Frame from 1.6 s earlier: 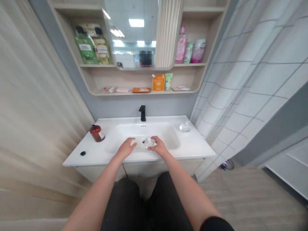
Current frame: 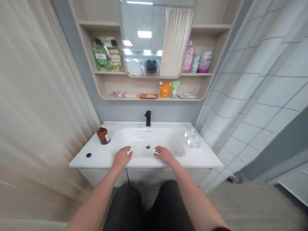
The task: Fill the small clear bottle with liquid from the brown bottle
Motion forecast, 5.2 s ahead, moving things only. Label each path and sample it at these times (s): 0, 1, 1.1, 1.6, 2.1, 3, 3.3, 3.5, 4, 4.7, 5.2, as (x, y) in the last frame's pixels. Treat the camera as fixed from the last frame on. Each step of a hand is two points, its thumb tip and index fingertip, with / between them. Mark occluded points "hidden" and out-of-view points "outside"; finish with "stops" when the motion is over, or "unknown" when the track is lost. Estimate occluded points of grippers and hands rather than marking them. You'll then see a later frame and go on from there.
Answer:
brown bottle with white label: (103, 136) (108, 135) (120, 134) (153, 148) (156, 149) (154, 150) stops
black bottle cap: (89, 155) (89, 155) (89, 155) (89, 155) (107, 150) (145, 140) (151, 141) (153, 142) stops
left hand: (131, 151)/(131, 148) (111, 130)/(101, 126) (122, 131)/(114, 125) (153, 147)/(151, 137) (94, 150)/(88, 147) (147, 142)/(145, 139) (153, 143)/(151, 140) (153, 144)/(153, 141) (154, 144)/(156, 142) (151, 144)/(155, 139) (154, 145)/(154, 139)
right hand: (154, 153)/(154, 149) (159, 149)/(159, 147) (158, 150)/(158, 147) (150, 155)/(152, 142) (152, 153)/(154, 144) (150, 157)/(152, 144) stops

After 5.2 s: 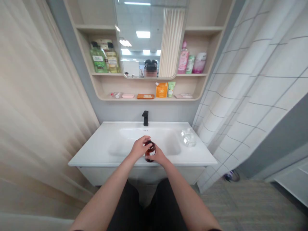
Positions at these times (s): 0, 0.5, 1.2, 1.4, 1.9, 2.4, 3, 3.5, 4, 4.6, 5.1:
small clear bottle: (190, 141) (190, 141) (190, 141) (190, 141) (190, 141) (190, 141) (190, 141) (190, 141) (190, 141) (182, 136) (147, 155)
brown bottle with white label: (150, 151) (150, 151) (188, 149) (206, 151) (199, 146) (197, 144) stops
black bottle cap: (149, 142) (149, 142) (191, 141) (211, 144) (203, 139) stops
left hand: (150, 144)/(151, 138) (142, 142)/(142, 138) (136, 151)/(134, 153) (136, 151)/(133, 153) (135, 152)/(133, 153) (134, 152)/(133, 153) (134, 152)/(133, 153) (134, 152)/(133, 153) (134, 152)/(133, 153) (134, 152)/(133, 152) (151, 164)/(150, 145)
right hand: (146, 157)/(148, 144) (146, 157)/(149, 145) (182, 149)/(192, 144) (198, 149)/(214, 148) (193, 145)/(201, 144) (193, 144)/(206, 142) (161, 152)/(160, 148) (185, 134)/(186, 131) unknown

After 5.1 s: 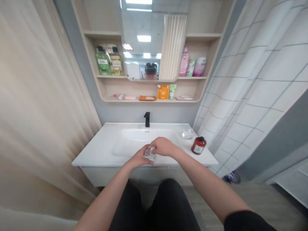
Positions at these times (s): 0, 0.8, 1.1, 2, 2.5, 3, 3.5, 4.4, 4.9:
small clear bottle: (150, 154) (147, 148) (147, 150) stops
white pump top with tube: (151, 149) (146, 143) (146, 146) (146, 146) (146, 146) (146, 146) (146, 146) (144, 140) (140, 138)
left hand: (154, 164)/(152, 146) (146, 147)/(147, 142) (148, 148)/(148, 145) (149, 151)/(147, 146) (150, 151)/(146, 145) (150, 151)/(146, 146) (150, 151)/(146, 145) (146, 142)/(146, 139) (143, 140)/(141, 135)
right hand: (152, 150)/(152, 149) (145, 152)/(147, 145) (145, 155)/(147, 147) stops

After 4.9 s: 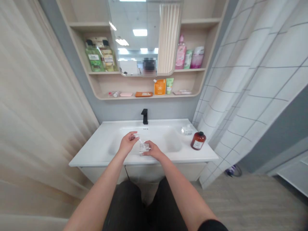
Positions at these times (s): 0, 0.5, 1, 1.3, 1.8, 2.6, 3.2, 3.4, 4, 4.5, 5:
small clear bottle: (144, 148) (144, 148) (144, 147) (144, 148) (139, 149) (115, 149) (96, 150) stops
brown bottle with white label: (198, 141) (198, 141) (198, 141) (198, 141) (198, 141) (198, 141) (198, 141) (198, 141) (198, 141) (191, 137) (148, 145)
black bottle cap: (201, 134) (201, 134) (201, 134) (201, 134) (201, 134) (201, 134) (201, 134) (201, 134) (201, 134) (193, 132) (143, 144)
white pump top with tube: (136, 136) (103, 144) (101, 145) (102, 144) hidden hidden hidden hidden hidden hidden hidden
left hand: (139, 138)/(138, 133) (106, 144)/(103, 144) (103, 144)/(101, 144) (105, 144)/(103, 142) (135, 157)/(136, 143) (119, 150)/(111, 146) (103, 150)/(90, 150) (102, 149)/(88, 148) (111, 151)/(105, 145) (136, 151)/(135, 147) (143, 144)/(143, 141)
right hand: (142, 155)/(144, 145) (142, 155)/(145, 145) (142, 155)/(145, 145) (142, 155)/(145, 145) (141, 156)/(143, 145) (142, 152)/(143, 143) (142, 151)/(143, 144) (142, 150)/(143, 144) (195, 145)/(211, 142) (185, 140)/(192, 135) (152, 151)/(149, 140)

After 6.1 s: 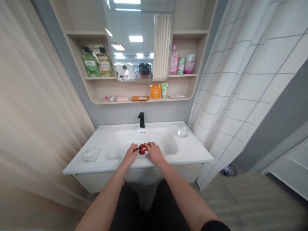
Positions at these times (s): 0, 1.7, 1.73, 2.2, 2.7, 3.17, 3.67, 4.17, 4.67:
small clear bottle: (91, 155) (91, 155) (91, 155) (91, 155) (92, 153) (111, 145) (135, 142) (136, 143) (137, 144)
brown bottle with white label: (143, 150) (147, 147) (148, 146) (151, 147) (151, 146) (151, 146) (149, 147) stops
black bottle cap: (137, 149) hidden hidden (80, 158) stops
right hand: (147, 155)/(144, 144) (146, 154)/(149, 142) (146, 153)/(149, 142) (147, 151)/(152, 142) (148, 150)/(152, 142) (148, 150)/(151, 141) (147, 153)/(149, 142) stops

